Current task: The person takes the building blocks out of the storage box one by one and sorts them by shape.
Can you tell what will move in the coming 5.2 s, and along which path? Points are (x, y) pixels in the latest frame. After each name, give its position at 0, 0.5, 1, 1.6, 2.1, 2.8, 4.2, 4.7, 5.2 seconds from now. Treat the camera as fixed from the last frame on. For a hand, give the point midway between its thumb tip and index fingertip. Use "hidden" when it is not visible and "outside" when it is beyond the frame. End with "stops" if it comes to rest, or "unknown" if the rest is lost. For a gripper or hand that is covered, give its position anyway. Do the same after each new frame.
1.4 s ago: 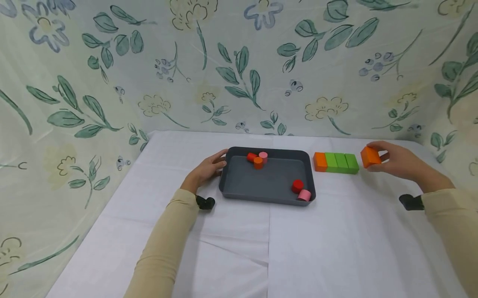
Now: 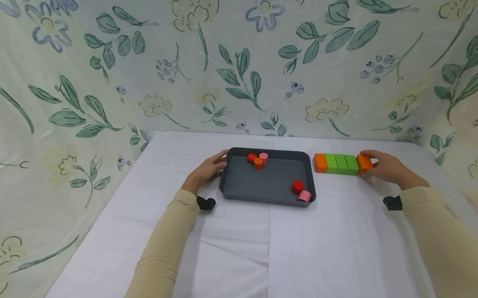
red cylinder block: (297, 186) (297, 186) (297, 186) (297, 186) (297, 186) (297, 186) (296, 185) (302, 176) (317, 172)
right hand: (367, 165) (363, 165) (363, 165) (363, 165) (358, 148) (307, 162) (296, 187) (303, 176) (319, 171)

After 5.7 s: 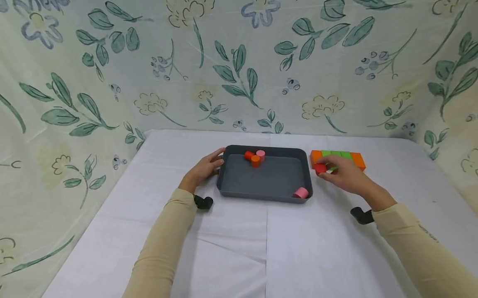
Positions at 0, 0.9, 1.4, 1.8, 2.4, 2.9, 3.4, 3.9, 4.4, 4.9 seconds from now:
pink cylinder block: (301, 193) (301, 193) (301, 193) (301, 193) (301, 193) (299, 193) (294, 192) (292, 190) (296, 177) (324, 165)
right hand: (322, 170) (321, 176) (320, 177) (320, 174) (302, 186) (301, 195) (296, 195) (293, 193) (299, 180) (327, 167)

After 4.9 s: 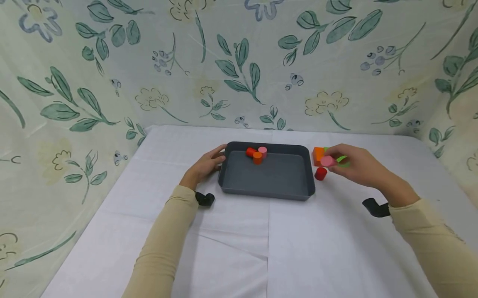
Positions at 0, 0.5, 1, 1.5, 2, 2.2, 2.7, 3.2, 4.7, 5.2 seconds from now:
pink cylinder block: (328, 161) (346, 165) (341, 173) (334, 173) stops
right hand: (331, 164) (348, 167) (343, 175) (336, 174) (336, 176) (337, 176) (330, 164) (291, 153) (261, 165) (266, 159)

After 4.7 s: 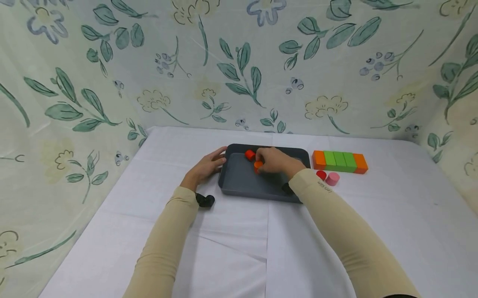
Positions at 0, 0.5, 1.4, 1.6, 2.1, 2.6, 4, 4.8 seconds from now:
orange cylinder block: (258, 166) (265, 162) (300, 154) (311, 154) (349, 169) (354, 173) (345, 178) (345, 180)
right hand: (261, 167) (267, 161) (303, 155) (315, 155) (350, 170) (357, 174) (349, 180) (352, 175)

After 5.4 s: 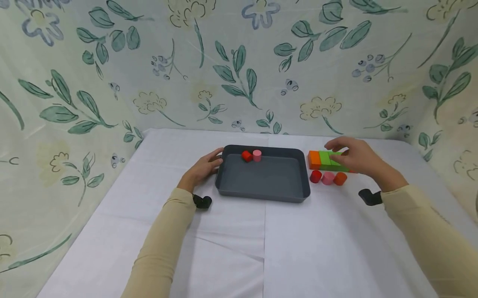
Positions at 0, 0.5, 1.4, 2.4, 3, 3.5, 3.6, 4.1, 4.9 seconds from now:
pink cylinder block: (257, 155) (257, 155) (254, 154) (252, 157) (260, 153) (276, 151) (281, 152) (321, 155) (359, 173)
right hand: (332, 153) (291, 149) (259, 156) (255, 156) (262, 153) (278, 151) (284, 151) (323, 156) (361, 173)

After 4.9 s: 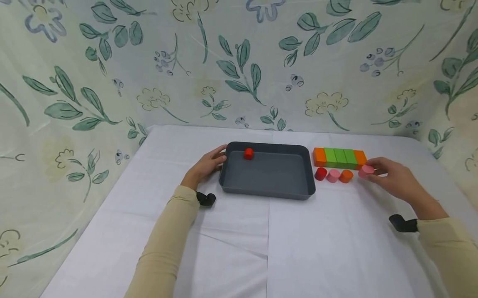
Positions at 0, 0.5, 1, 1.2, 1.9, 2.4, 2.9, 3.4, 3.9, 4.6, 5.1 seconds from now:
pink cylinder block: (366, 171) (361, 176) (357, 178) stops
right hand: (368, 171) (364, 175) (360, 178) (360, 178) (344, 159) (301, 153) (271, 154) (254, 157) stops

